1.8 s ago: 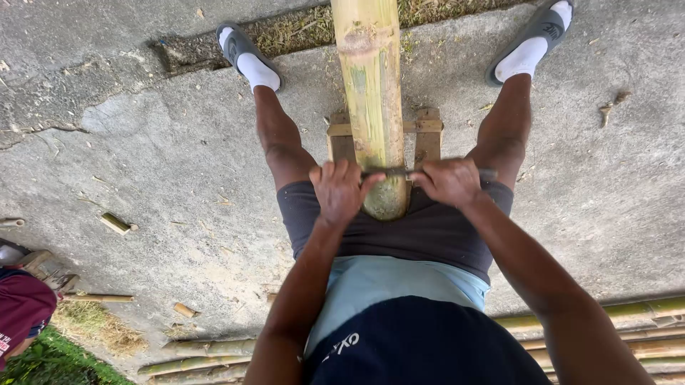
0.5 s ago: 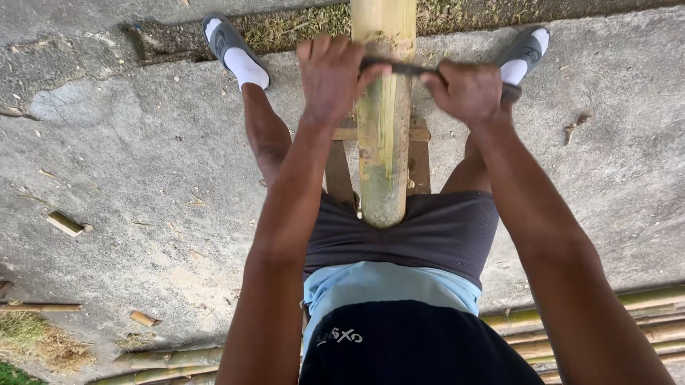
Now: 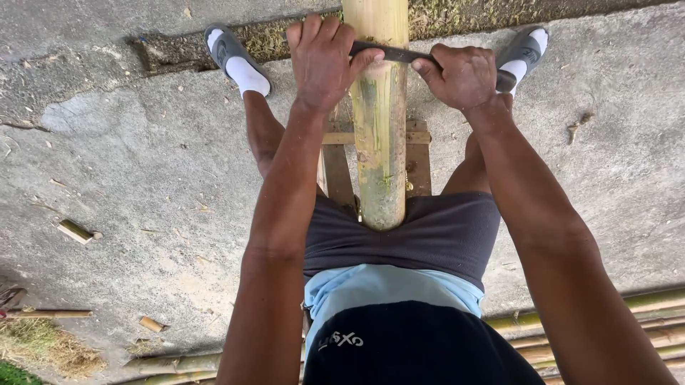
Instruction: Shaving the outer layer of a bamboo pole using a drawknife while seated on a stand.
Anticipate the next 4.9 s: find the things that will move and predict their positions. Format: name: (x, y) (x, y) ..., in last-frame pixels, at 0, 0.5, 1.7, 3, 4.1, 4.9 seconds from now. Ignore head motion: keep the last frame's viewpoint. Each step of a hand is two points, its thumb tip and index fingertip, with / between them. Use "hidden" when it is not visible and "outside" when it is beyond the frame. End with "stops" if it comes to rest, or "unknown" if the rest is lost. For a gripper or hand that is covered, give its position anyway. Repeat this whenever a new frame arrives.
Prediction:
dark metal drawknife: (402, 56) (401, 63) (405, 97) (408, 66) (417, 76) (407, 199)
left hand: (386, 61)/(351, 40) (384, 58)/(355, 35) (380, 103)/(351, 93) (383, 62)/(352, 50) (391, 82)/(367, 63) (386, 197)/(362, 192)
right hand: (412, 63)/(442, 71) (408, 75)/(428, 89) (418, 104)/(446, 115) (420, 71)/(453, 81) (430, 84)/(465, 95) (417, 200)/(445, 201)

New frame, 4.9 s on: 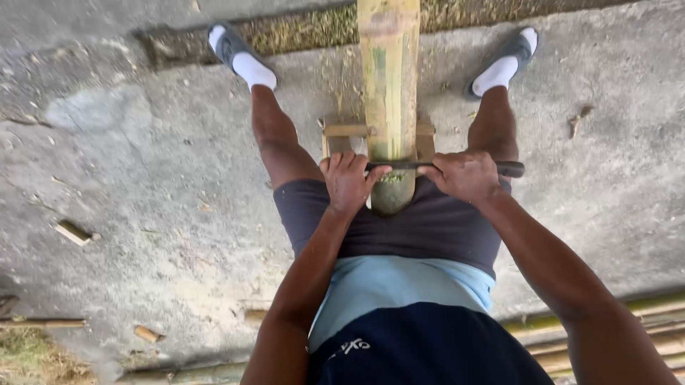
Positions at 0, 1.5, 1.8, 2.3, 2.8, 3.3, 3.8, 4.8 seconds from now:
dark metal drawknife: (409, 165) (407, 146) (400, 100) (415, 169) (419, 31) (429, 180) (414, 37) (419, 90)
left hand: (389, 164)/(365, 161) (392, 154)/(366, 146) (380, 105)/(350, 100) (398, 167)/(369, 161) (401, 33)/(369, 31) (408, 185)/(383, 176) (386, 44)/(362, 27) (399, 95)/(368, 84)
right hand: (419, 165)/(445, 167) (420, 152)/(438, 153) (408, 106)/(439, 116) (427, 174)/(450, 181) (442, 47)/(470, 54) (437, 189)/(467, 204) (436, 49)/(468, 53) (429, 97)/(465, 109)

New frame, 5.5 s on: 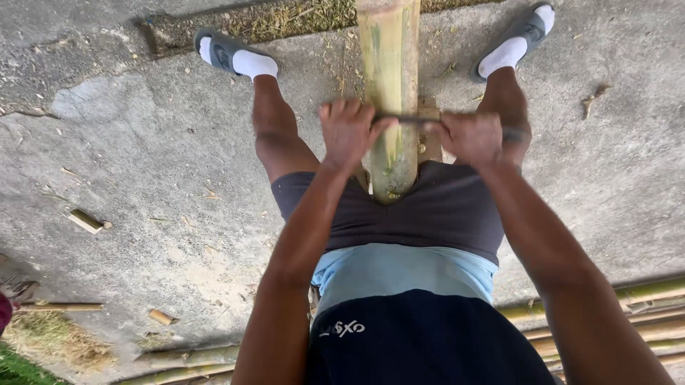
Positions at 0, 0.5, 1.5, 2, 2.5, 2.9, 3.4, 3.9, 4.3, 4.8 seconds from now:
dark metal drawknife: (413, 119) outside (395, 16) (396, 93) (397, 88) (396, 47) (407, 162) (404, 3) (399, 50) (404, 126)
left hand: (396, 125)/(369, 119) outside (377, 10)/outside (379, 97)/(347, 94) (380, 94)/(351, 89) (378, 57)/(345, 48) (388, 167)/(361, 165) (392, 2)/outside (383, 55)/(348, 49) (389, 129)/(360, 131)
right hand: (424, 128)/(451, 135) outside (407, 25)/(434, 40) (408, 99)/(435, 109) (410, 96)/(435, 103) (410, 57)/(440, 63) (415, 168)/(441, 172) (421, 16)/(442, 31) (411, 61)/(434, 71) (412, 129)/(434, 132)

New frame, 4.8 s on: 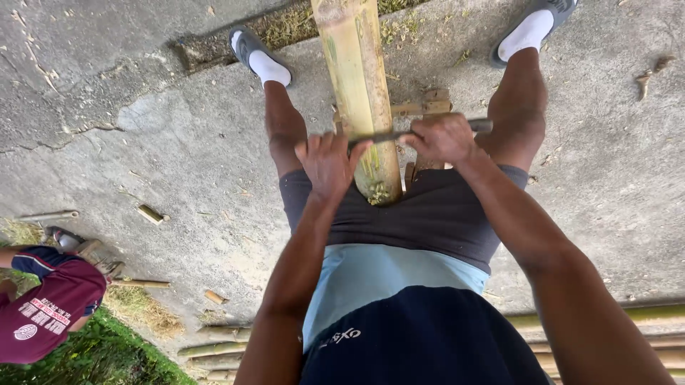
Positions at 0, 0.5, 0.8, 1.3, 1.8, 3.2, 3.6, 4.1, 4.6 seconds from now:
dark metal drawknife: (389, 137) (366, 8) (380, 75) (387, 143) (374, 51) (396, 64) (432, 178) (420, 11) (419, 41)
right hand: (398, 138)/(425, 139) (392, 25)/(409, 24) (391, 83)/(422, 90) (395, 144)/(422, 145) (392, 55)/(427, 57) (420, 75)/(458, 74) (445, 181)/(481, 192) (434, 20)/(477, 21) (437, 52)/(479, 54)

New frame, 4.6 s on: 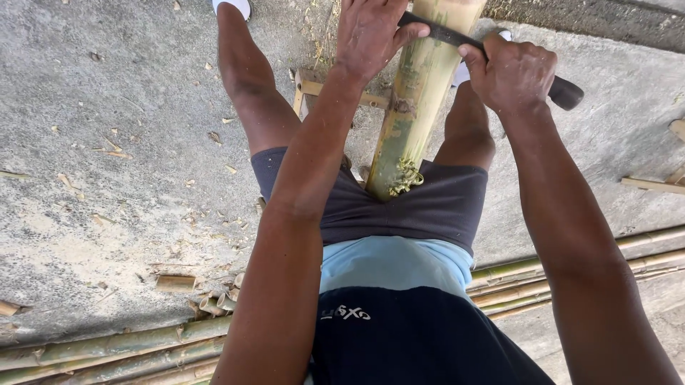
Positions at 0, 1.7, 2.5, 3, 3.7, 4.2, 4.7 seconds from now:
dark metal drawknife: (448, 35) (450, 26) (415, 160) (435, 6) (412, 144) (434, 80) (436, 39)
right hand: (464, 52)/(493, 67) (468, 46)/(497, 58) (426, 170)/(446, 180) (455, 23)/(482, 35) (422, 156)/(445, 165) (448, 95)/(476, 107) (456, 57)/(486, 64)

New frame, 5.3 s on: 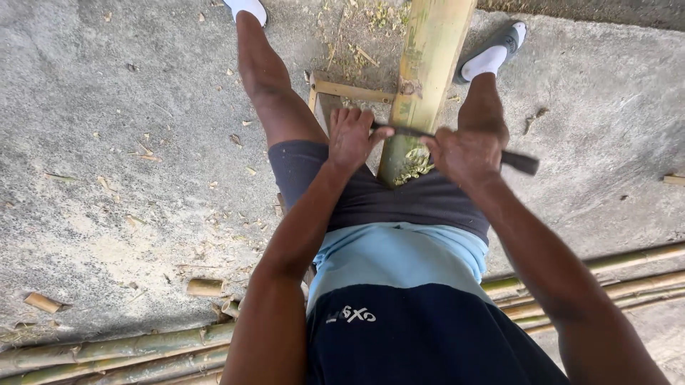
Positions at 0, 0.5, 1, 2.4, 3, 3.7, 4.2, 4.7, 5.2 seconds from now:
dark metal drawknife: (413, 133) (438, 40) (440, 21) outside (399, 119) outside (421, 10) (403, 96) (414, 44)
left hand: (394, 132)/(369, 124) (417, 37)/(388, 22) (425, 20)/outside unknown
right hand: (422, 143)/(445, 150) (449, 47)/(480, 61) (458, 41)/(481, 44) (444, 9)/(461, 17) (407, 129)/(425, 137) (439, 1)/(451, 9) (424, 24)/(432, 31) (405, 105)/(414, 114) (417, 51)/(424, 64)

